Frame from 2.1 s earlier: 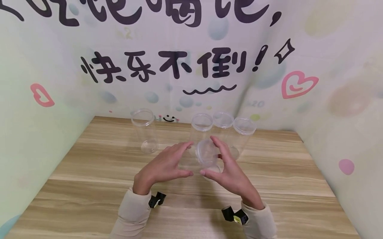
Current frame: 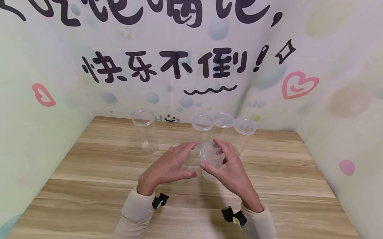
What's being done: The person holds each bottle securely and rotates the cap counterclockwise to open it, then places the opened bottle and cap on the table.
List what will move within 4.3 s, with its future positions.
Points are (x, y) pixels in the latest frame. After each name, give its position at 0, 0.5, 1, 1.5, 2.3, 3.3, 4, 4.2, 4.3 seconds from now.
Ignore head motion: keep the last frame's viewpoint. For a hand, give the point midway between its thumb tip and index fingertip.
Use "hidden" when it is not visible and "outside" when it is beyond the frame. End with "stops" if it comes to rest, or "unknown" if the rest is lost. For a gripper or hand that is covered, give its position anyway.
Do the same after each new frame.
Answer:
clear plastic jar: (192, 159) (192, 160) (190, 159) (187, 155) (182, 147) (174, 141) (172, 139) stops
translucent round screw lid: (212, 155) (211, 156) (214, 153) (218, 148) (227, 147) (234, 154) (233, 156) stops
left hand: (197, 158) (196, 160) (195, 159) (191, 155) (183, 146) (174, 137) (170, 134) stops
right hand: (207, 152) (207, 152) (210, 150) (217, 147) (222, 146) (229, 153) (230, 155) stops

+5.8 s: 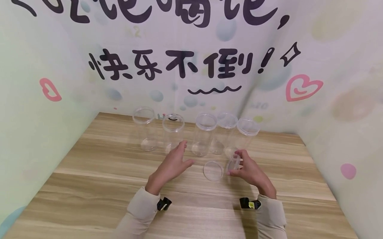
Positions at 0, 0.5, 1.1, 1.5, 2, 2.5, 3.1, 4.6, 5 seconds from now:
translucent round screw lid: (206, 121) (206, 121) (206, 121) (206, 121) (207, 121) (204, 125) (206, 126) stops
left hand: (190, 149) (198, 139) (203, 132) (204, 131) (203, 131) (200, 135) (200, 136) stops
right hand: (230, 162) (229, 165) (229, 166) (230, 167) (230, 168) (230, 169) stops

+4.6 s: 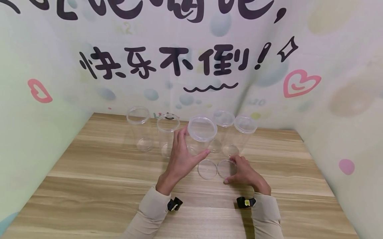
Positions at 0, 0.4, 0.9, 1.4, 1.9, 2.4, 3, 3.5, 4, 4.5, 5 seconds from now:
clear plastic jar: (197, 144) (196, 144) (196, 143) (195, 143) (197, 144) (199, 146) (202, 153) stops
translucent round screw lid: (202, 129) (201, 128) (201, 128) (200, 127) (202, 129) (207, 132) (217, 143) (219, 145) (220, 146) (219, 146) (216, 146)
left hand: (199, 139) (198, 139) (197, 137) (197, 137) (198, 138) (201, 141) (207, 150) (207, 152) (207, 152) (206, 153) (204, 152)
right hand: (226, 171) (226, 171) (227, 170) (227, 170) (227, 166) (229, 147) (216, 141) (216, 144) (214, 145) stops

